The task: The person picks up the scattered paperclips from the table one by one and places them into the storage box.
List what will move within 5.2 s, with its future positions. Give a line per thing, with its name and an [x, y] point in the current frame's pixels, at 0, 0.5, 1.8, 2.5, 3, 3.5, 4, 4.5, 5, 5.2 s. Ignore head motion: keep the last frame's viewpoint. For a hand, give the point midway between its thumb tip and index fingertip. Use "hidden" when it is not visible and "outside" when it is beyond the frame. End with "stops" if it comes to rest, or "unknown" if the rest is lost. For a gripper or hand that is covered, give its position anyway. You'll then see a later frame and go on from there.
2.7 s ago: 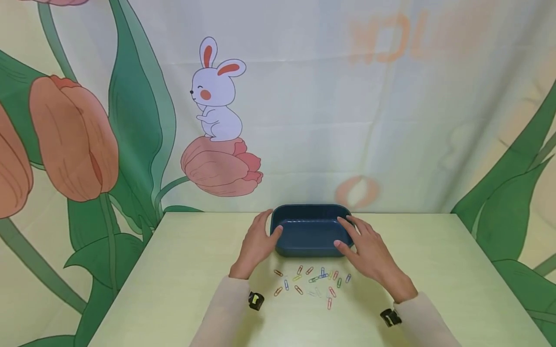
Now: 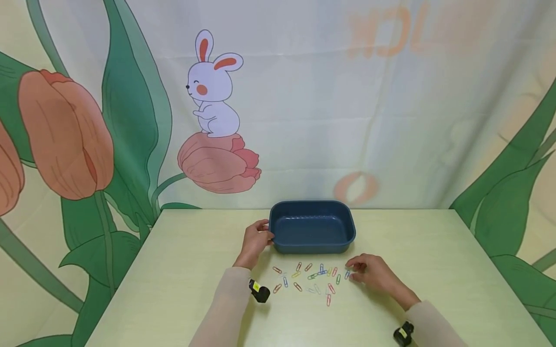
blue paperclip: [347, 275] [347, 275] [347, 276] [347, 274] [347, 263] [347, 253] [343, 239] [336, 230] [329, 221] [326, 220]
right hand: [335, 261] [334, 261] [336, 263] [339, 260] [338, 252] [338, 244] [334, 233] [328, 225] [320, 216] [318, 214]

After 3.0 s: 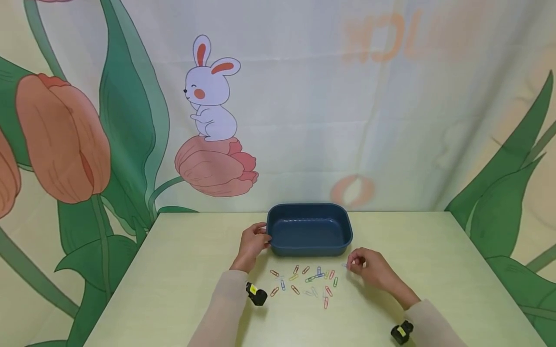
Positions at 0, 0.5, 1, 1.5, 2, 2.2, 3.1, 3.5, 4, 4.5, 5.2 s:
blue paperclip: [344, 265] [344, 255] [339, 242] [333, 232] [326, 224] [323, 223] [312, 215] [310, 217] hidden hidden hidden
right hand: [336, 255] [335, 246] [331, 235] [325, 227] [318, 219] [315, 217] [305, 212] [304, 211] [300, 210] [306, 213] [314, 225]

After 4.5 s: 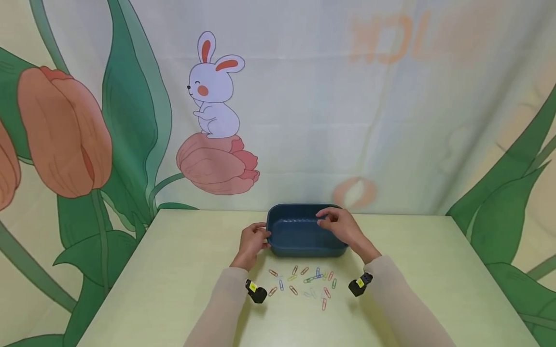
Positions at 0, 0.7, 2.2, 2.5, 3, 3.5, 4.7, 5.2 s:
green paperclip: [334, 283] [334, 283] [334, 283] [334, 283] [334, 283] [336, 285] [338, 274] [337, 256]
right hand: [307, 214] [315, 227] [322, 266] [324, 266] [322, 271] [324, 272] [330, 263] [329, 247]

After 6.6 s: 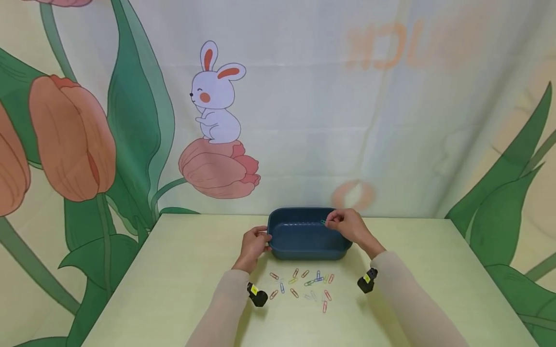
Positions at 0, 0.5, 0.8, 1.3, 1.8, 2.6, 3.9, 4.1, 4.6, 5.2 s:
green paperclip: [323, 222] [318, 220] [317, 221] [321, 233] stops
right hand: [315, 218] [310, 215] [309, 216] [311, 212] [308, 210] [314, 233] [320, 266] [319, 268] [323, 269] [325, 265]

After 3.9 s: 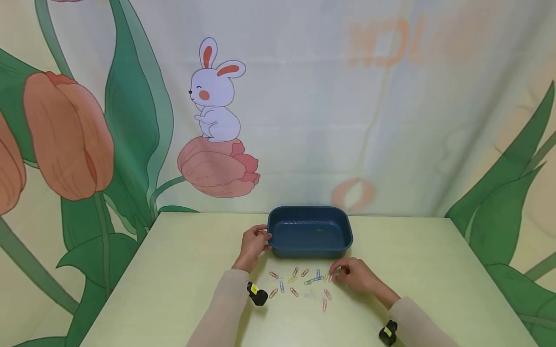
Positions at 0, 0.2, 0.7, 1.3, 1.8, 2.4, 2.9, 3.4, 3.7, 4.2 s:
pink paperclip: [330, 279] [329, 278] [331, 281] [334, 278] [331, 257] [326, 236] [319, 221] [313, 216] [310, 217] [305, 234]
right hand: [320, 265] [319, 267] [323, 268] [324, 264] [321, 249] [317, 229] [310, 216] [304, 211] stops

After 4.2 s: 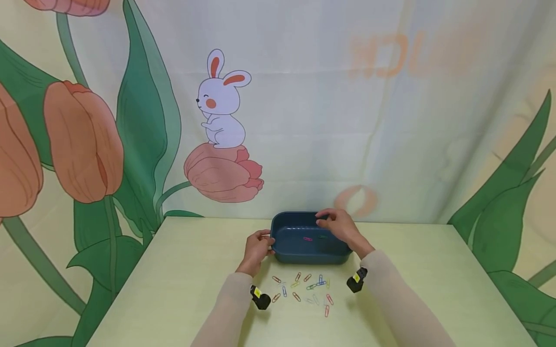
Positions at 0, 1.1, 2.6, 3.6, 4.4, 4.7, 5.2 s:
pink paperclip: [330, 300] [330, 300] [330, 300] [329, 295] [327, 298] [325, 295] [326, 266]
right hand: [306, 214] [313, 246] [315, 283] [318, 283] [320, 285] [319, 281] [319, 256]

